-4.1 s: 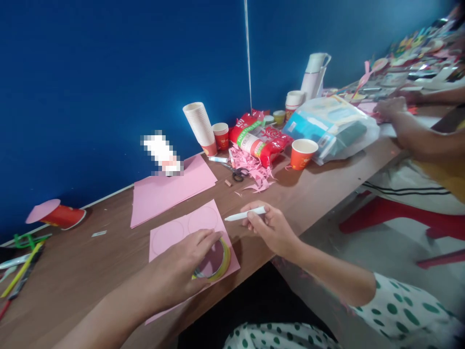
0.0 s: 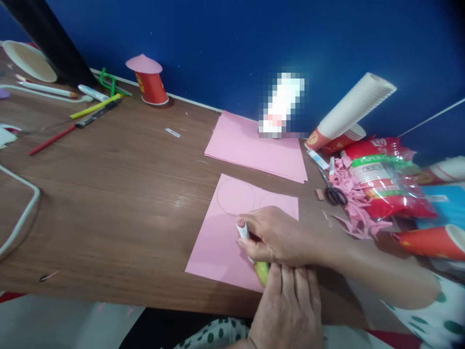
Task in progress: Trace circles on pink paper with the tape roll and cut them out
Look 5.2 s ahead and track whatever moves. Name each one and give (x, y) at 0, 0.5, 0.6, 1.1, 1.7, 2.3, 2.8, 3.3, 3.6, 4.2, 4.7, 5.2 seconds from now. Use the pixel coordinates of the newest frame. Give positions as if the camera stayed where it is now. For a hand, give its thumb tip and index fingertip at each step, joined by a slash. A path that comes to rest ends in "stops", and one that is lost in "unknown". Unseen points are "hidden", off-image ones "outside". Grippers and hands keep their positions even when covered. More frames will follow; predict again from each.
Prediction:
yellow-green tape roll: (266, 271) (268, 263) (268, 262) (273, 260) (292, 260) (347, 281) (356, 293) (354, 294) (359, 298) (237, 281) (267, 269) (259, 278)
white pen: (244, 232) (251, 226) (253, 225) (269, 216) (309, 221) (341, 264) (350, 289) (386, 304) (385, 281) (377, 279) (373, 277) (371, 277)
left hand: (312, 297)/(311, 266) (318, 301)/(310, 259) (324, 307)/(309, 259) (330, 320)/(310, 257) (322, 323)/(312, 257) (313, 311)/(329, 264) (313, 307)/(328, 264) (315, 308)/(327, 268) (309, 297)/(325, 281) (198, 290)/(206, 265) (228, 274)/(240, 268) (187, 277)/(190, 257)
right hand: (241, 237)/(248, 241) (247, 222)/(253, 229) (248, 221)/(255, 228) (266, 209)/(281, 217) (313, 215)/(313, 226) (346, 268)/(337, 263) (353, 298)/(346, 292) (406, 306)/(384, 301) (406, 284)/(384, 280) (394, 283)/(377, 278) (391, 282)/(373, 275) (389, 280)/(373, 273)

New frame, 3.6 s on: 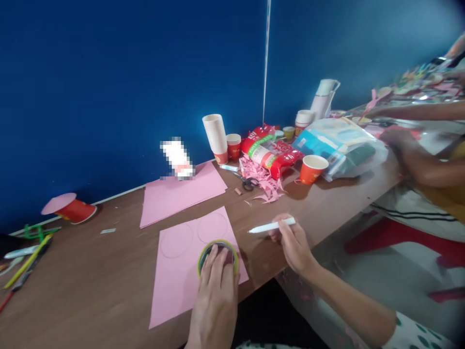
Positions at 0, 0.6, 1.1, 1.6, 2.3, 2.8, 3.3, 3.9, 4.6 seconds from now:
yellow-green tape roll: (217, 260) (124, 310) (157, 287) (154, 296) (154, 296) (154, 296) (159, 295) (166, 291) (165, 294)
white pen: (272, 226) (272, 227) (272, 227) (271, 228) (262, 261) (264, 257) (264, 256) (245, 235) (245, 234)
pink sheet with traced circles: (196, 260) (196, 260) (196, 260) (196, 260) (206, 251) (205, 254) stops
left hand: (233, 275)/(236, 257) (140, 336)/(143, 314) (168, 307)/(177, 296) (143, 335)/(139, 318) outside/(176, 315) (181, 317)/(136, 298) (184, 304)/(144, 282) (185, 303)/(147, 280) (183, 307)/(150, 277)
right hand: (279, 219)/(274, 225) (277, 222)/(274, 226) (276, 223)/(273, 225) (276, 223)/(272, 224) (267, 278)/(251, 272) (268, 275)/(251, 268) (267, 277)/(251, 268) (260, 248)/(237, 247) (257, 246)/(238, 247)

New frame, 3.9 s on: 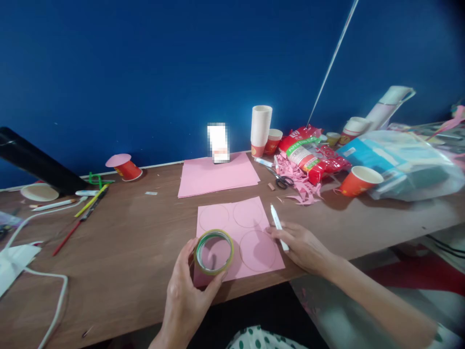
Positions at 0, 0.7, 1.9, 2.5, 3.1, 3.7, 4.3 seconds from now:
yellow-green tape roll: (214, 253) (215, 255) (207, 253) (203, 250) (207, 259) (210, 268) (210, 267)
white pen: (279, 228) (280, 227) (280, 227) (253, 203) (169, 238) (166, 269) (166, 277)
left hand: (218, 270)/(191, 241) (216, 273)/(195, 238) (204, 286)/(209, 281) (225, 280)/(231, 270) (229, 272)/(223, 267) (222, 271)/(222, 271) (220, 272)/(221, 270)
right hand: (294, 244)/(270, 237) (290, 242)/(271, 237) (289, 241)/(271, 237) (254, 208)/(242, 200) (157, 245)/(170, 246) (157, 289)/(169, 277) (159, 294)/(172, 282)

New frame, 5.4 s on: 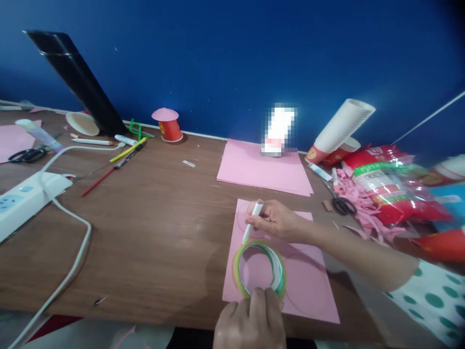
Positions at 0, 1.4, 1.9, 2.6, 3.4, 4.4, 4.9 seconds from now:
yellow-green tape roll: hidden (252, 263) (252, 264) (267, 280) (262, 277) (261, 274) (263, 278)
white pen: (252, 222) (324, 327) outside outside outside outside (322, 338)
right hand: (248, 219)/(253, 229) (323, 338)/(314, 325) outside outside outside outside (318, 341)/(313, 339)

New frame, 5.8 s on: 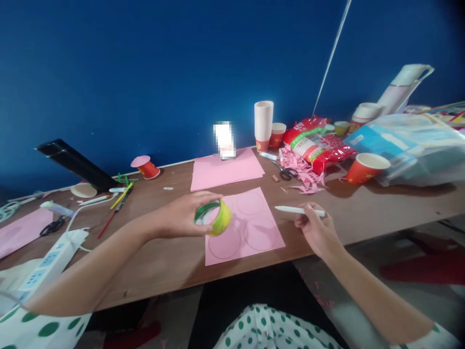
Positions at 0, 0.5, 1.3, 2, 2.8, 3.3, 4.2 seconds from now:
yellow-green tape roll: (213, 216) (285, 202) (321, 195) stops
white pen: (300, 210) (340, 202) (340, 196) (319, 209) (286, 213) (281, 217) (281, 183)
small pinkish-brown pen cap: (275, 177) (275, 177) (275, 177) (269, 187) (258, 204) (263, 212) (269, 180)
left hand: (211, 228)/(225, 199) (286, 216)/(295, 184) (275, 179)/(273, 183) (269, 180)/(269, 180) (254, 203)/(255, 202) (259, 209)/(261, 210) (223, 197)/(223, 193)
right hand: (304, 205)/(301, 209) (348, 212)/(342, 203) (344, 209)/(340, 195) (322, 219)/(317, 206) (293, 219)/(285, 212) (294, 223)/(281, 216) (284, 183)/(286, 184)

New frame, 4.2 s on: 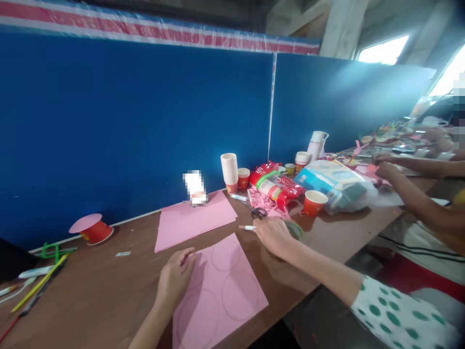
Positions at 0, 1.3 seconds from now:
small pinkish-brown pen cap: (242, 227) (243, 215)
left hand: (196, 255)/(195, 250) (176, 247)/(176, 242)

